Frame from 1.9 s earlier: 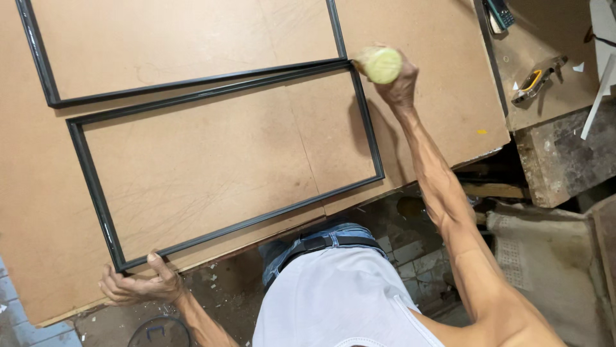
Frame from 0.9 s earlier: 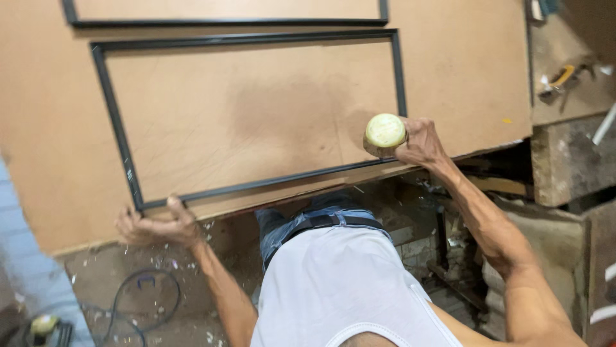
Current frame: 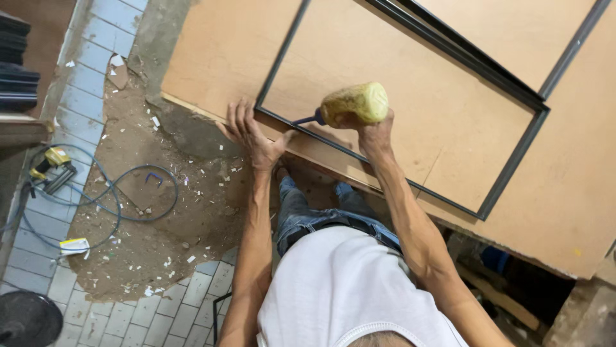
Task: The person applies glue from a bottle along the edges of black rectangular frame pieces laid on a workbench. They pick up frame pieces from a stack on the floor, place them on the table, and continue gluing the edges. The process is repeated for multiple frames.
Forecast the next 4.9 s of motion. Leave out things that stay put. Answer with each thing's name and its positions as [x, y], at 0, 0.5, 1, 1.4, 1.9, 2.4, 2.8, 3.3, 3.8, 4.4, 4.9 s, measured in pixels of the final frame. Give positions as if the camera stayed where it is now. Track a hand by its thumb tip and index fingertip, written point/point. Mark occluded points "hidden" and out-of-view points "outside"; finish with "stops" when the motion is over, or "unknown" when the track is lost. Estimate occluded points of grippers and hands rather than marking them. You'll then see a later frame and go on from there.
yellowish glue bottle with purple nozzle: [352, 106] [487, 200] [581, 240] [539, 216] [541, 217] [535, 215] [522, 215] [499, 214] [521, 239] outside [560, 165]
black rectangular frame: [402, 96] [387, 115] [384, 110] [393, 115] [397, 105] outside outside stops
black rectangular frame: [520, 24] [520, 24] [520, 24] [520, 24] [520, 24] outside outside stops
black rectangular frame: hidden hidden hidden hidden outside outside outside outside outside [341, 138] [379, 99]
left hand: [300, 129]/[249, 97] [287, 132]/[243, 105] [305, 147]/[288, 125] [335, 159]/[333, 148] [338, 151]/[334, 138] [381, 50]/[382, 20] [591, 45]/outside outside outside [375, 216]/[372, 203] [366, 177]/[363, 165]
right hand: [347, 108]/[350, 96] [476, 204]/[485, 192] [571, 241]/[574, 232] [556, 220]/[541, 203] [557, 222]/[544, 202] [548, 219]/[538, 201] [531, 219]/[520, 204] [507, 219]/[496, 206] [526, 248]/[521, 232] outside [557, 173]/[553, 152]

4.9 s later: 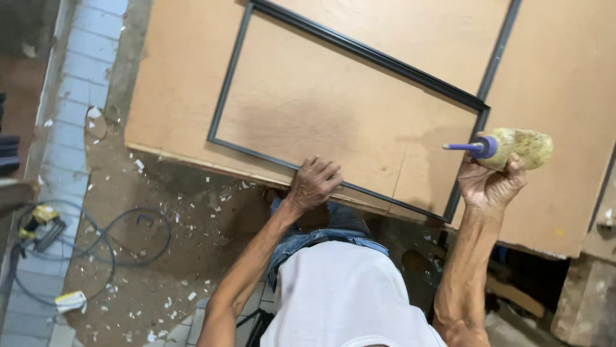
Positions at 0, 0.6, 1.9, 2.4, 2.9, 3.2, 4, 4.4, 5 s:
yellowish glue bottle with purple nozzle: [513, 149] [296, 92] outside [307, 38] [457, 96] [522, 120] [458, 217] [466, 224] [285, 108]
black rectangular frame: [348, 111] [356, 116] [361, 119] [362, 119] [340, 122] [325, 124] [317, 122] [326, 116] [350, 119]
left hand: [342, 189]/[337, 178] [254, 138]/[211, 132] [262, 153]/[225, 143] [261, 150]/[221, 141] [246, 144]/[206, 137] [237, 145]/[194, 137] [238, 147]/[200, 144] [242, 143]/[201, 139] [269, 151]/[209, 125]
right hand: [511, 158]/[506, 138] [296, 107]/[297, 95] [300, 9]/outside [296, 43]/[304, 12] [442, 94]/[459, 79] [503, 114]/[519, 108] [450, 215]/[468, 197] [459, 222]/[467, 207] [289, 121]/[288, 96]

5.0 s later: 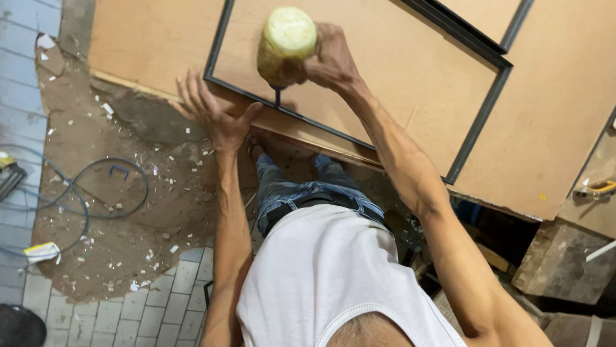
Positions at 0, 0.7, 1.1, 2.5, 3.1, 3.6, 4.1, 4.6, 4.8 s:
yellowish glue bottle with purple nozzle: [286, 45] [315, 73] [441, 153] [491, 95] [525, 205] [513, 201] [433, 143] [402, 123] [403, 125]
black rectangular frame: [356, 67] [365, 79] [354, 76] [330, 73] [348, 74] [355, 28] outside outside outside
left hand: [264, 97]/[193, 57] [269, 103]/[216, 61] [251, 114]/[203, 76] [230, 113]/[165, 80] [282, 127]/[255, 83] [313, 98]/[307, 85] [329, 24]/[322, 8] [307, 88]/[309, 67] [306, 134]/[313, 122]
right hand: [290, 61]/[290, 30] [302, 88]/[308, 69] [427, 157]/[434, 143] [477, 103]/[492, 85] [513, 203]/[518, 198] [509, 202]/[509, 196] [446, 151]/[417, 134] [412, 125]/[387, 104] [404, 147]/[379, 130]

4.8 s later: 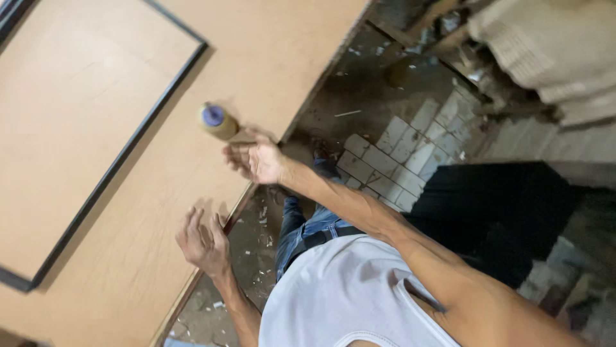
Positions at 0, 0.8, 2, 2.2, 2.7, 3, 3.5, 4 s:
black rectangular frame: hidden [502, 292] [496, 309] [494, 308] [494, 294] [495, 299] [488, 293] [504, 288]
bunch of black rectangular frames: [534, 227] [534, 227] [534, 227] [534, 227] [502, 267] [491, 270] [487, 263] [495, 269]
left hand: [213, 215]/[200, 210] [369, 169]/[363, 160] [494, 287]/[523, 271] [480, 277]/[507, 262] [481, 274]/[509, 247] [455, 270]/[484, 244] stops
right hand: [243, 122]/[220, 148] [452, 259]/[442, 257] [505, 311]/[505, 302] [478, 308]/[480, 296] [504, 266]/[508, 256] [496, 262]/[497, 251] [473, 276]/[472, 266] [509, 265]/[508, 253]

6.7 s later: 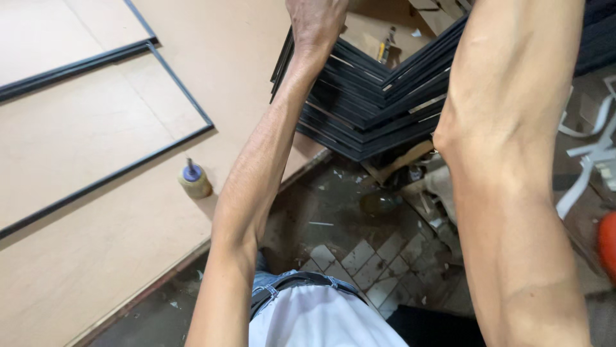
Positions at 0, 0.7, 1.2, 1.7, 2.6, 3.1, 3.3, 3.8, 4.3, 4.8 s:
yellowish glue bottle with purple nozzle: [194, 179] [194, 179] [194, 179] [194, 179] [194, 179] [196, 185] [191, 177] [286, 143] [342, 136] [385, 89]
black rectangular frame: [82, 140] [82, 140] [82, 140] [82, 140] [82, 140] [51, 147] [44, 147] outside stops
bunch of black rectangular frames: [414, 72] [334, 7] outside outside outside stops
right hand: [555, 44]/outside outside outside outside [296, 122]/[291, 116] [222, 178]/[198, 200] [211, 169]/[197, 175] [304, 144]/[289, 144] [349, 141]/[336, 138] [388, 105]/[381, 92]

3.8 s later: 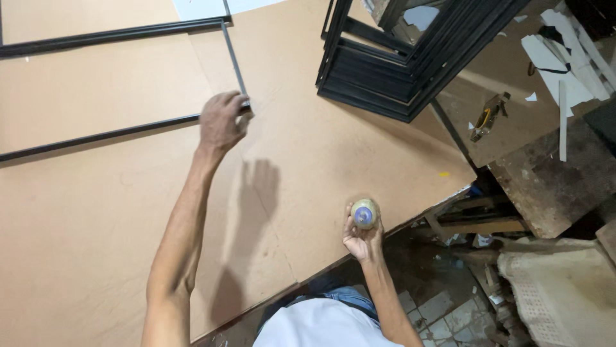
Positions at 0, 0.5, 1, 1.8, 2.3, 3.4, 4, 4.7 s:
yellowish glue bottle with purple nozzle: [364, 213] [425, 213] [502, 199] [195, 225] [65, 289] [68, 242] [25, 202] [185, 166]
black rectangular frame: hidden [385, 35] [346, 69] [179, 230] [161, 239] [152, 241] [160, 233] [198, 215]
left hand: [248, 113]/[243, 94] [333, 6]/[337, 0] [286, 134]/[276, 120] [177, 298]/[128, 311] [132, 307]/[91, 333] [146, 308]/[110, 332] [148, 307]/[104, 335] [141, 313]/[87, 344]
right hand: [379, 208]/[362, 202] [429, 211]/[414, 203] [496, 205]/[488, 183] [230, 220]/[221, 186] [119, 273]/[105, 241] [121, 233]/[108, 213] [75, 195]/[60, 174] [201, 168]/[202, 147]

